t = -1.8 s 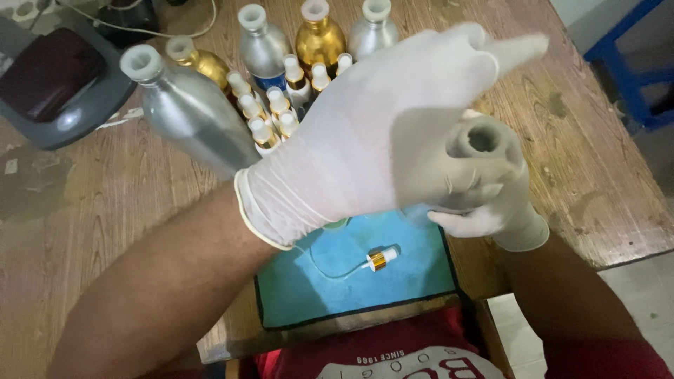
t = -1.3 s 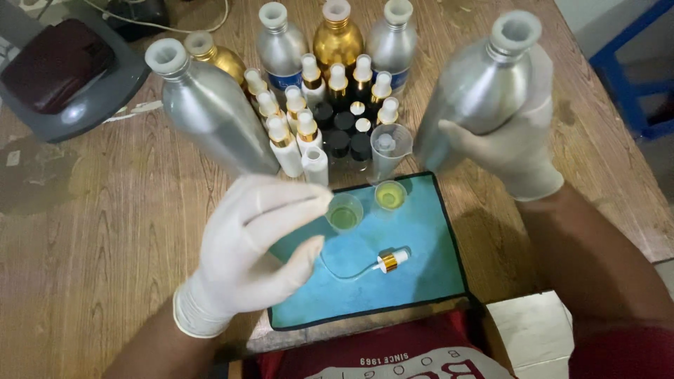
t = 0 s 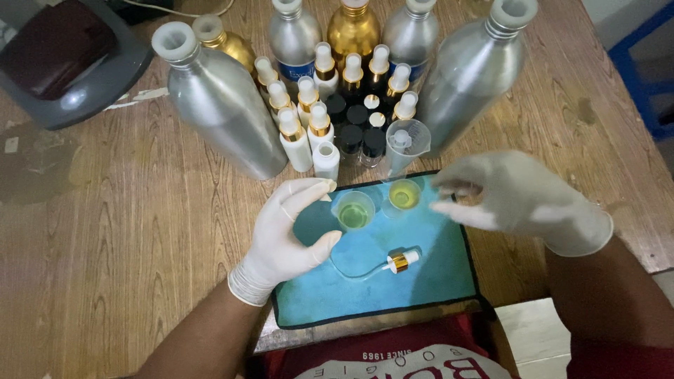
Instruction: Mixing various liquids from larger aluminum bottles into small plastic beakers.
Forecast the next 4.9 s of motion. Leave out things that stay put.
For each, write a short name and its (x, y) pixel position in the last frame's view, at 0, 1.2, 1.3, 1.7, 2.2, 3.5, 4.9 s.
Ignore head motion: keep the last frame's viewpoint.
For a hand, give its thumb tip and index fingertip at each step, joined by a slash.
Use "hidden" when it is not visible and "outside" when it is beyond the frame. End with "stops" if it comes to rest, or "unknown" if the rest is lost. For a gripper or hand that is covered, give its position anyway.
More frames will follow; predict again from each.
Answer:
small clear plastic measuring cup: (402, 195) (398, 198) (398, 199) (384, 204) (367, 212) (365, 209) (402, 197)
left hand: (337, 235)/(326, 185) (347, 246)/(339, 190) (347, 246)/(338, 190) (347, 250)/(338, 191) (345, 242)/(340, 191) (346, 239)/(341, 190) (233, 166)/(142, 110)
right hand: (442, 201)/(439, 181) (399, 219)/(395, 194) (398, 221)/(395, 197) (389, 221)/(385, 195) (382, 222)/(371, 192) (394, 219)/(371, 197) (456, 230)/(447, 204)

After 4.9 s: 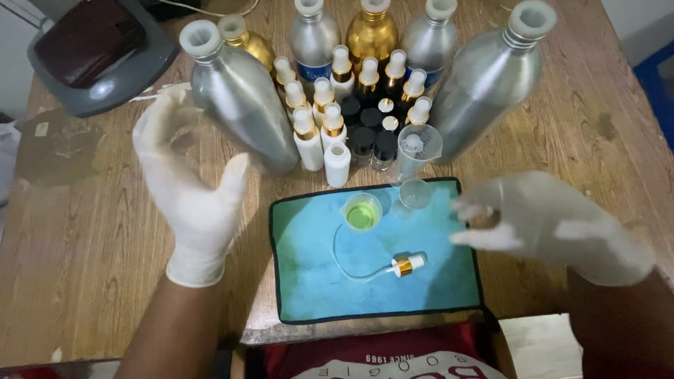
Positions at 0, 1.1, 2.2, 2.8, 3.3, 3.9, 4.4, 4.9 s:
large aluminum bottle: (242, 105) (235, 173) (282, 208) (289, 209) stops
white plastic bottle cap: (200, 38) (176, 123) (262, 183) (270, 183) (268, 185) (267, 194) (268, 184) (258, 179)
left hand: (255, 158)/(174, 100) (268, 221)/(233, 129) (239, 256)/(248, 133) (260, 216)/(298, 157) (260, 242)/(279, 142) (243, 225)/(276, 172) (264, 224)/(266, 142) (258, 217)/(269, 143)
right hand: (469, 235)/(460, 209) (456, 223)/(440, 172) (315, 245)/(302, 161) (320, 240)/(310, 170) (322, 248)/(312, 178) (321, 250)/(315, 182) (323, 249)/(311, 170) (322, 247)/(312, 167)

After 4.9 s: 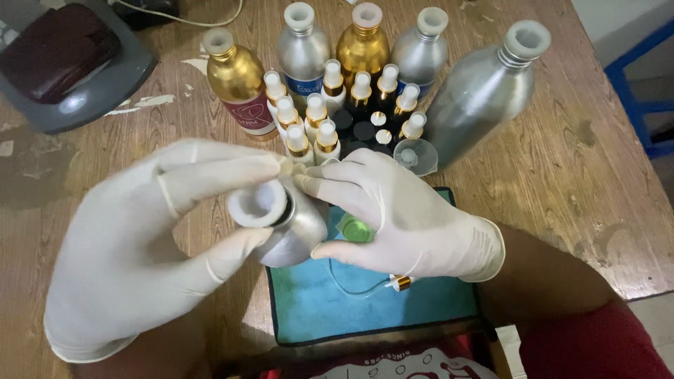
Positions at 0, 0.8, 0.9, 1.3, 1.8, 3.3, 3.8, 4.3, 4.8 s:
large aluminum bottle: (288, 228) (289, 220) (289, 220) (289, 220) (287, 217) (284, 210) (322, 225) (335, 226) (330, 222)
white plastic bottle cap: (257, 203) (419, 227) (430, 228) (462, 233) hidden hidden hidden hidden (458, 210)
small clear plastic measuring cup: (423, 212) (423, 212) (423, 212) (423, 212) (423, 212) (434, 212) (448, 215) (457, 220) (456, 221)
left hand: (258, 242)/(267, 165) (426, 359)/(482, 352) (427, 362)/(478, 355) (300, 295)/(230, 222) (298, 269)/(238, 162) (315, 266)/(257, 161) (333, 271)/(301, 163) (346, 268)/(340, 168) (343, 263)/(350, 165)
right hand: (322, 264)/(309, 182) (447, 336)/(417, 288) (452, 329)/(424, 299) (469, 236)/(457, 224) (429, 211)/(426, 203) (416, 221)/(416, 204) (419, 222)/(418, 206) (418, 228)/(423, 208) (416, 231)/(424, 210)

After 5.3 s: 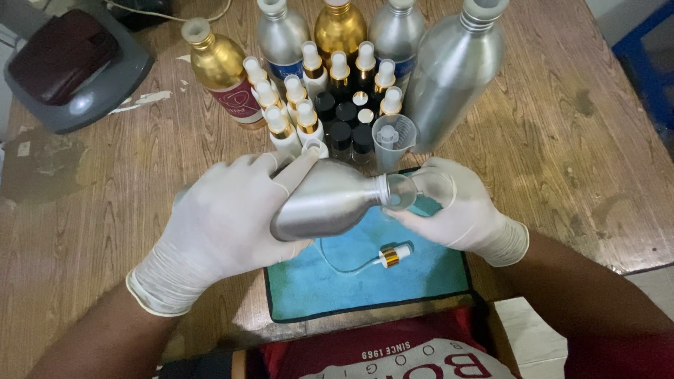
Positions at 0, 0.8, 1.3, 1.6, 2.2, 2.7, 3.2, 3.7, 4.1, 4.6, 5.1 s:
large aluminum bottle: (290, 204) (287, 201) (285, 200) (283, 200) (283, 199) (282, 199) (295, 203) (255, 188) (225, 184) (241, 184) (244, 191)
small clear plastic measuring cup: (399, 193) (398, 193) (398, 193) (397, 193) (398, 194) (398, 194) (397, 193) (368, 195) (364, 195) (356, 197) (379, 195)
left hand: (309, 247)/(315, 148) (300, 243)/(312, 149) (298, 242)/(314, 146) (298, 243)/(314, 146) (296, 243)/(313, 145) (297, 242)/(316, 143) (316, 245)/(313, 144) (289, 242)/(216, 135) (274, 228)/(203, 160) (277, 228)/(219, 160) (279, 239)/(230, 160)
right hand: (392, 213)/(399, 192) (390, 213)/(400, 193) (390, 214)/(401, 193) (390, 215)/(401, 194) (390, 215)/(400, 193) (390, 216)/(404, 195) (388, 213)/(393, 192) (379, 211)/(378, 187) (377, 207)/(372, 186) (375, 208)/(368, 184) (378, 212)/(379, 191)

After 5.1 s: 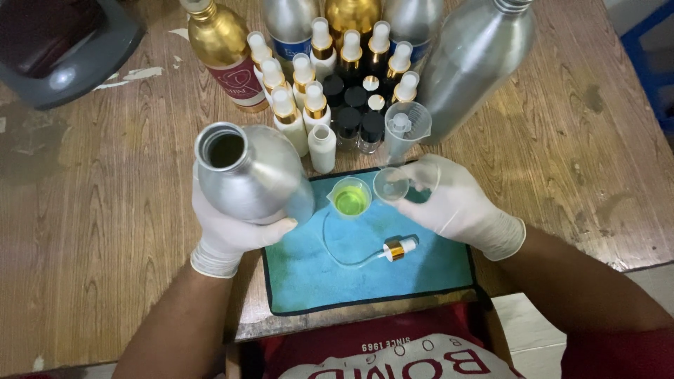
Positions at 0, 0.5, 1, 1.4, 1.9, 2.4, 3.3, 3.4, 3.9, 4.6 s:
large aluminum bottle: (254, 177) (262, 180) (264, 180) (267, 183) (268, 183) (268, 193) (260, 190) stops
white plastic bottle cap: hidden hidden (424, 181) (439, 191) (401, 158) (245, 154) (239, 158) (237, 157) (235, 155) (235, 147)
left hand: (291, 227)/(240, 143) (295, 233)/(250, 142) (297, 233)/(265, 141) (299, 234)/(266, 142) (300, 237)/(266, 142) (303, 241)/(283, 146) (295, 235)/(266, 139) (294, 235)/(267, 139) (290, 237)/(263, 136) (300, 228)/(259, 149)
right hand: (388, 202)/(389, 181) (400, 207)/(401, 178) (410, 197)/(422, 181) (433, 195)/(432, 190) (409, 182)/(389, 121) (262, 180)/(265, 143) (246, 189)/(211, 98) (243, 192)/(215, 97) (252, 177)/(210, 95) (254, 174)/(229, 126)

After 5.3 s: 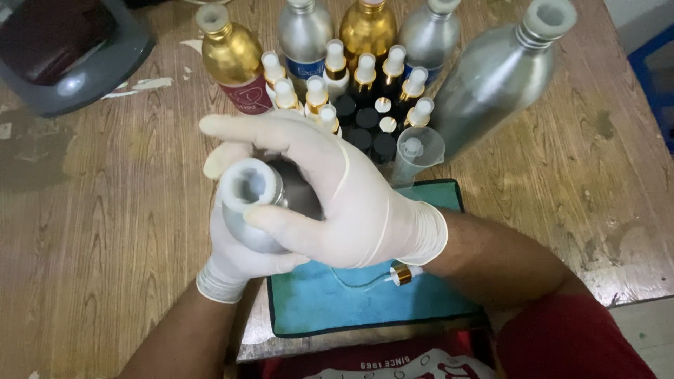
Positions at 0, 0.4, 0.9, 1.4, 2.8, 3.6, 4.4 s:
white plastic bottle cap: (249, 185) (245, 178) (252, 189) (247, 187) (254, 176) (259, 179) (263, 183)
left hand: (300, 261)/(270, 153) (301, 260)/(267, 162) (301, 262)/(276, 170) (300, 259)/(273, 156) (295, 253)/(274, 153) (300, 255)/(275, 166) (312, 258)/(283, 152)
right hand: (253, 216)/(225, 125) (260, 193)/(223, 139) (253, 223)/(228, 181) (255, 208)/(226, 190) (279, 219)/(240, 116) (263, 221)/(242, 125) (257, 218)/(231, 117)

